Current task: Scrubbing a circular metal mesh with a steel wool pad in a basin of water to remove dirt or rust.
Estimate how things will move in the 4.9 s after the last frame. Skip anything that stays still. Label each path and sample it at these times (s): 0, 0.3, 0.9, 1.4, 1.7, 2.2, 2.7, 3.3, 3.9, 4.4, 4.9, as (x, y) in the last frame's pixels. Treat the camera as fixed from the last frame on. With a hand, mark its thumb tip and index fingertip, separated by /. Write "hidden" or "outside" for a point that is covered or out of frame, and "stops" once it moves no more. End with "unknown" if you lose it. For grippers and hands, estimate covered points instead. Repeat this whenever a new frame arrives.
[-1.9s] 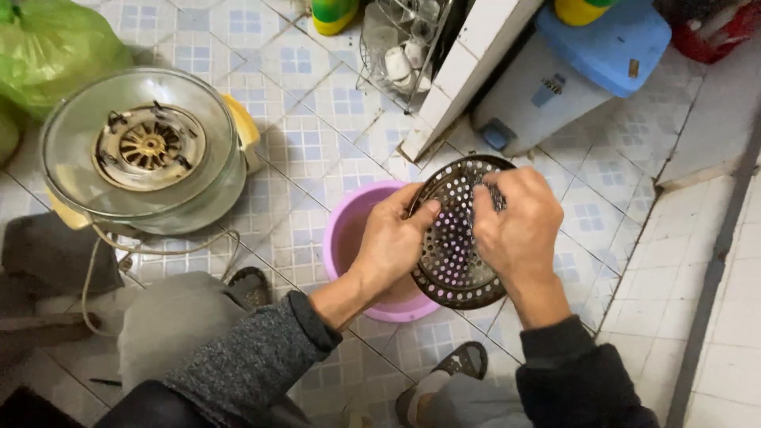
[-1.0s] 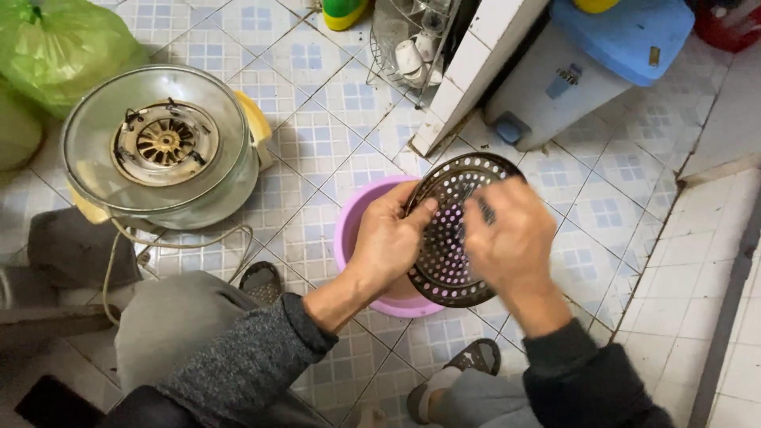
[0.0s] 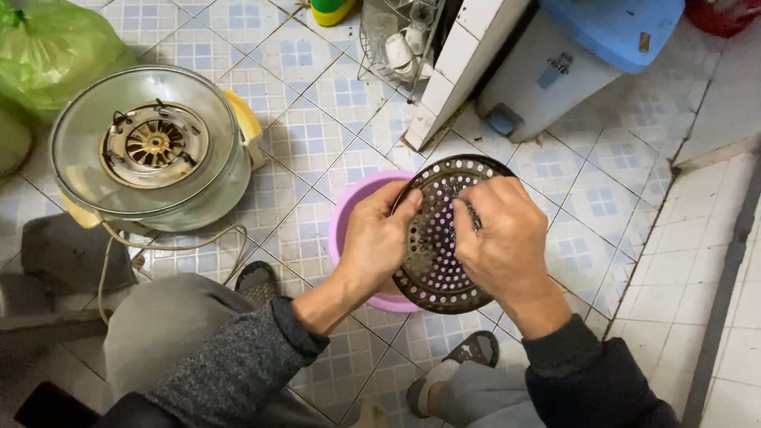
round perforated metal plate: (455, 234) (460, 234) (457, 238) (462, 237) (456, 239) (463, 232) (462, 238) (457, 207) (463, 212) (460, 231) (468, 229)
steel wool scouring pad: (471, 218) (474, 213) (482, 205) (463, 216) (449, 231) (498, 205) (457, 223) (522, 228) (500, 202) (477, 211) (465, 221)
left hand: (421, 193)/(436, 189) (423, 194)/(435, 191) (422, 196)/(437, 195) (420, 192)/(435, 192) (421, 191)/(432, 195) (429, 181)/(439, 192) (429, 187)/(437, 197) (404, 211)/(401, 205) (433, 232)/(429, 196) (426, 257)/(434, 216) (426, 257)/(440, 210)
right hand: (460, 196)/(455, 197) (458, 197)/(460, 200) (469, 189)/(473, 192) (452, 203)/(452, 201) (441, 218)/(438, 219) (484, 192)/(489, 191) (442, 208)/(445, 209) (502, 199)/(508, 195) (479, 195)/(488, 188) (461, 193)/(462, 193) (452, 207)/(449, 211)

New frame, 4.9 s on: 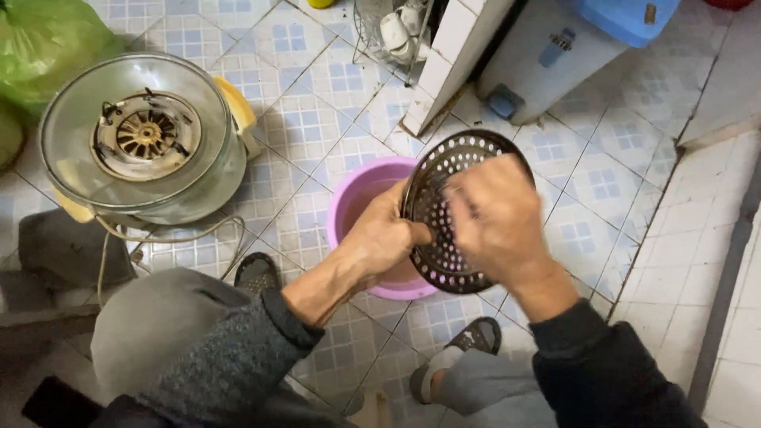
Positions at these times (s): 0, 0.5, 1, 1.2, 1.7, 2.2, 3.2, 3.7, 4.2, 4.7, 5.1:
round perforated metal plate: (467, 212) (466, 207) (467, 223) (471, 219) (471, 211) (473, 218) (462, 189) (458, 186) (454, 187) stops
steel wool scouring pad: (464, 203) (444, 212) (439, 220) (462, 208) (490, 168) (445, 211) (530, 200) (429, 211) (439, 218) (466, 200) (459, 206)
left hand: (425, 241)/(439, 193) (422, 234)/(440, 190) (424, 244)/(436, 197) (430, 250)/(446, 201) (434, 240)/(448, 181) (427, 235)/(443, 177) (413, 186)/(426, 190) (412, 177)/(428, 192) (410, 177)/(424, 201) (411, 179)/(425, 198) (409, 183)/(423, 204)
right hand: (450, 188)/(447, 193) (432, 204)/(428, 202) (429, 211)/(425, 215) (444, 187)/(445, 193) (478, 158)/(476, 155) (432, 198)/(432, 199) (504, 185)/(517, 178) (425, 212)/(420, 212) (426, 203)/(425, 206) (452, 191)/(455, 190) (446, 198)/(448, 198)

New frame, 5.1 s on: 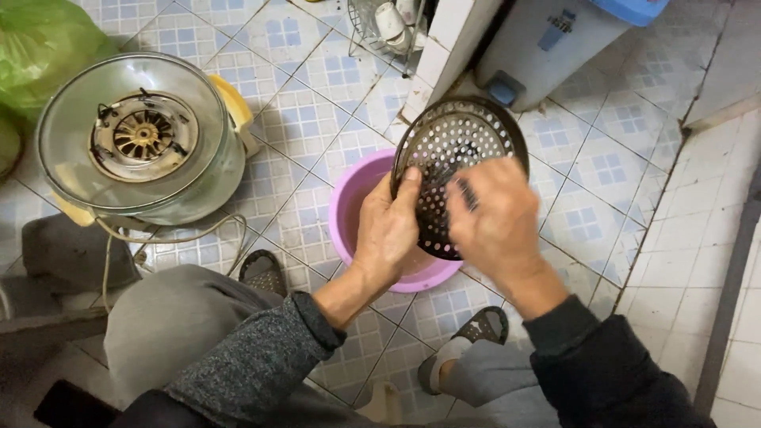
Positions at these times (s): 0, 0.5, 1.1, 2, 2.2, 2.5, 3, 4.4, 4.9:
round perforated metal plate: (459, 178) (463, 177) (459, 182) (452, 149) (451, 146) (449, 151) (449, 153) (456, 194) (457, 197)
steel wool scouring pad: (465, 193) (476, 186) (458, 205) (533, 178) (531, 176) (529, 178) (527, 179) (489, 170) (482, 169)
left hand: (413, 171)/(428, 192) (423, 171)/(433, 190) (417, 175)/(429, 194) (422, 181)/(396, 160) (420, 176)/(401, 157) (422, 170)/(401, 156) (417, 181)/(402, 164) (404, 160)/(418, 159) (412, 164)/(421, 165)
right hand: (452, 186)/(454, 185) (463, 175)/(461, 174) (446, 196)/(444, 195) (523, 145)/(531, 138) (522, 144)/(531, 138) (520, 148)/(527, 139) (518, 148)/(527, 141) (477, 154)/(477, 157) (469, 157)/(472, 161)

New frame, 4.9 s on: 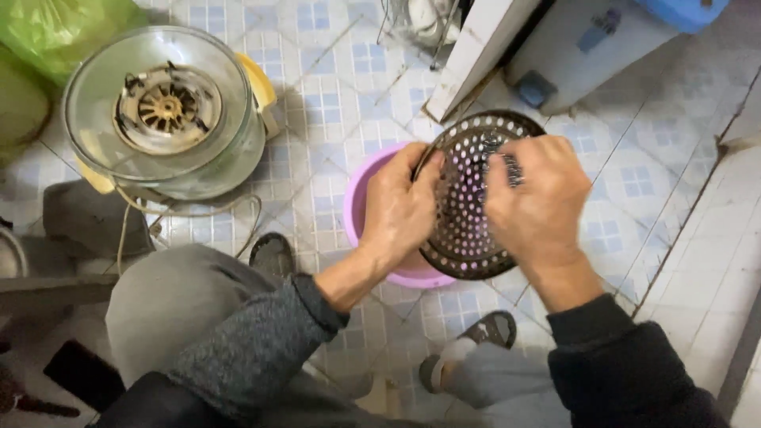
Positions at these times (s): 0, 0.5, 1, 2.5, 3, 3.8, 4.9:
round perforated metal plate: (480, 195) (482, 198) (482, 199) (482, 159) (488, 198) (479, 171) (474, 161)
steel wool scouring pad: (509, 168) (510, 169) (506, 172) (561, 171) (545, 169) (442, 210) (447, 193)
left hand: (436, 157)/(445, 159) (439, 157)/(452, 160) (440, 158)/(451, 161) (414, 157)/(420, 157) (445, 152)/(463, 176) (433, 143)/(452, 164) (429, 132)/(438, 155)
right hand: (496, 154)/(499, 158) (492, 155)/(495, 157) (489, 161)/(493, 162) (540, 153)/(551, 137) (530, 169)/(533, 147) (434, 207)/(429, 198) (440, 193)/(438, 171)

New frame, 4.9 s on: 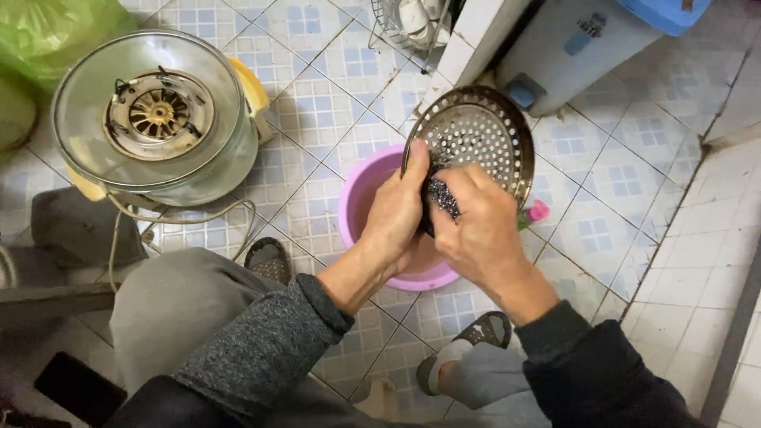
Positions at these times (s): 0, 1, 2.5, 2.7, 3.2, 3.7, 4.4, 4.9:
round perforated metal plate: (467, 166) (473, 162) (481, 164) (485, 172) (487, 169) (482, 166) (478, 163) (480, 175)
steel wool scouring pad: (441, 197) (460, 167) (493, 162) (467, 187) (483, 180) (468, 188) (488, 179) (475, 178)
left hand: (423, 139)/(432, 161) (422, 142)/(431, 163) (419, 147)/(447, 162) (425, 137)/(437, 166) (448, 155)/(459, 168) (431, 156)/(449, 170) (413, 150)/(436, 163) (429, 159)/(443, 176)
right hand: (434, 197)/(432, 176) (456, 177)/(459, 163) (468, 176)/(494, 127) (454, 187)/(457, 172) (467, 176)/(471, 169) (459, 186)/(463, 181) (479, 172)/(478, 160) (464, 174)/(467, 170)

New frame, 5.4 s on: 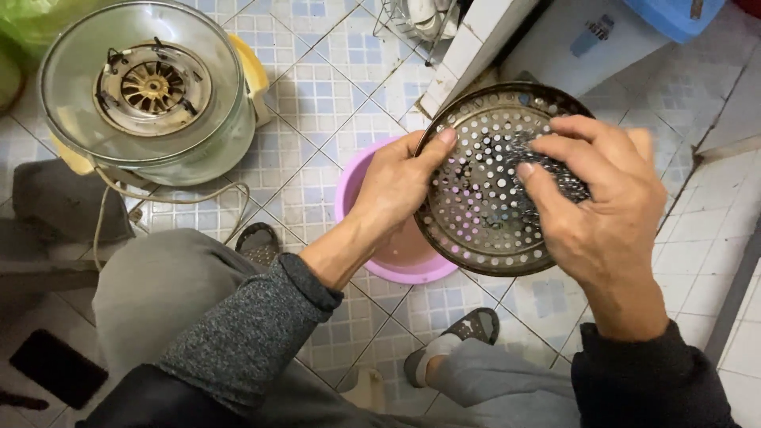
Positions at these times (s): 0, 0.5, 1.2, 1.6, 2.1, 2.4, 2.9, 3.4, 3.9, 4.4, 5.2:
round perforated metal plate: (505, 178) (493, 193) (483, 209) (478, 214) (479, 218) (483, 216) (488, 209) (483, 222) (479, 227) (479, 223) (479, 220)
steel wool scouring pad: (548, 181) (564, 181) (496, 182) (475, 209) (475, 213) (478, 204) (521, 185) (486, 208) (494, 203) stops
left hand: (452, 133)/(450, 161) (442, 165)/(432, 140) (451, 210)/(458, 166) (446, 213)/(457, 170) (445, 216)/(457, 172) (444, 218)/(458, 174) (453, 201)/(458, 165) (449, 199)/(450, 170) (450, 196)/(450, 174) (448, 194)/(449, 173) (447, 185)/(447, 163)
right hand: (526, 159)/(533, 145) (555, 157)/(566, 147) (494, 172)/(491, 174) (463, 197)/(459, 201) (462, 199)/(458, 203) (464, 195)/(467, 200) (515, 172)/(510, 162) (473, 202)/(472, 204) (476, 193)/(478, 198) (474, 194)/(474, 200) (472, 189)/(471, 197)

